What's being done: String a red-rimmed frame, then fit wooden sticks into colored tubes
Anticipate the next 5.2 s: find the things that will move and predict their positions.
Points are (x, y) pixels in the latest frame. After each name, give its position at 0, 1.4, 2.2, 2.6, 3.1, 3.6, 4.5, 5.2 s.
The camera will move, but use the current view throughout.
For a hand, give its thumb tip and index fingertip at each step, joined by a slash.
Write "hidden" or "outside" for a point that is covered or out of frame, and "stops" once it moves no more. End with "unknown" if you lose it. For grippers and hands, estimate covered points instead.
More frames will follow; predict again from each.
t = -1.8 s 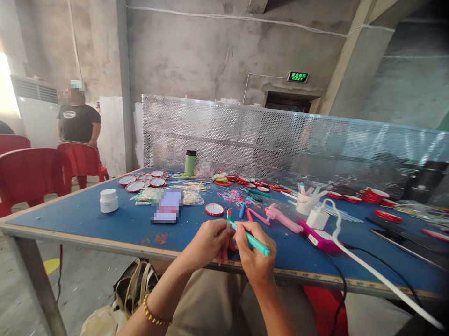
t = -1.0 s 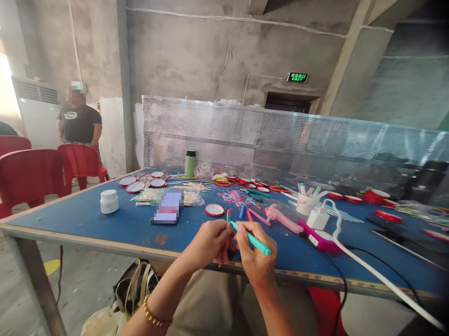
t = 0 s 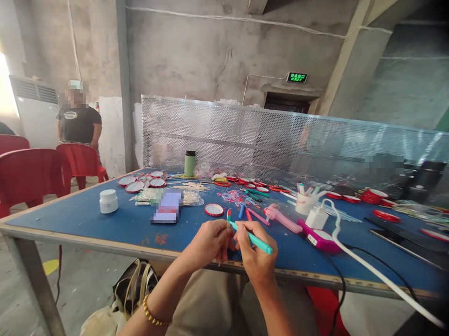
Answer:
teal marker: (251, 237) (255, 240) (252, 240) (251, 240) (253, 240) (250, 239) (252, 241) (245, 245)
right hand: (240, 226)/(236, 232) (245, 226)/(240, 229) (243, 226)/(238, 231) (243, 226)/(237, 230) (244, 227)/(238, 231) (241, 227)/(235, 232) (245, 227)/(239, 233) (241, 236)/(233, 233)

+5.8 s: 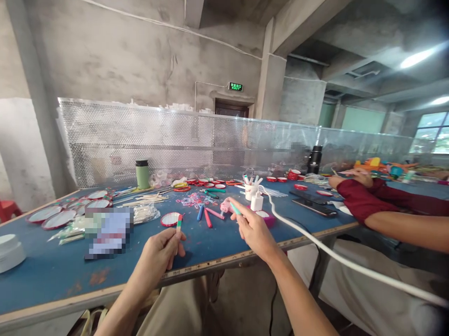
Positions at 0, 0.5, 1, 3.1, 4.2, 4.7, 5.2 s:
teal marker: (236, 211) (224, 220) (216, 221) (209, 221) stops
pink marker: (215, 213) (215, 213) (215, 213) hidden (209, 216) (204, 230) (202, 238)
right hand: (238, 215)/(228, 200) (225, 222)/(227, 225) (219, 223)/(224, 225) (205, 211)/(205, 204) (202, 210)/(199, 216) (189, 223)/(186, 226) (187, 228)/(184, 232)

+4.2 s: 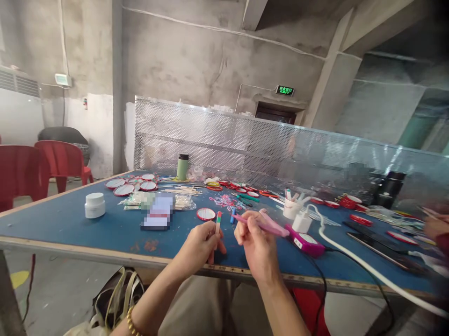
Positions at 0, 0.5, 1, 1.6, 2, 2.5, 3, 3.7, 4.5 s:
pink marker: (254, 225) (245, 238) (242, 245) (239, 244) stops
left hand: (221, 234)/(221, 239) (222, 229)/(220, 246) (223, 231)/(221, 248) (222, 232)/(218, 248) stops
right hand: (247, 217)/(242, 222) (231, 225)/(226, 228) (228, 230)/(223, 233) stops

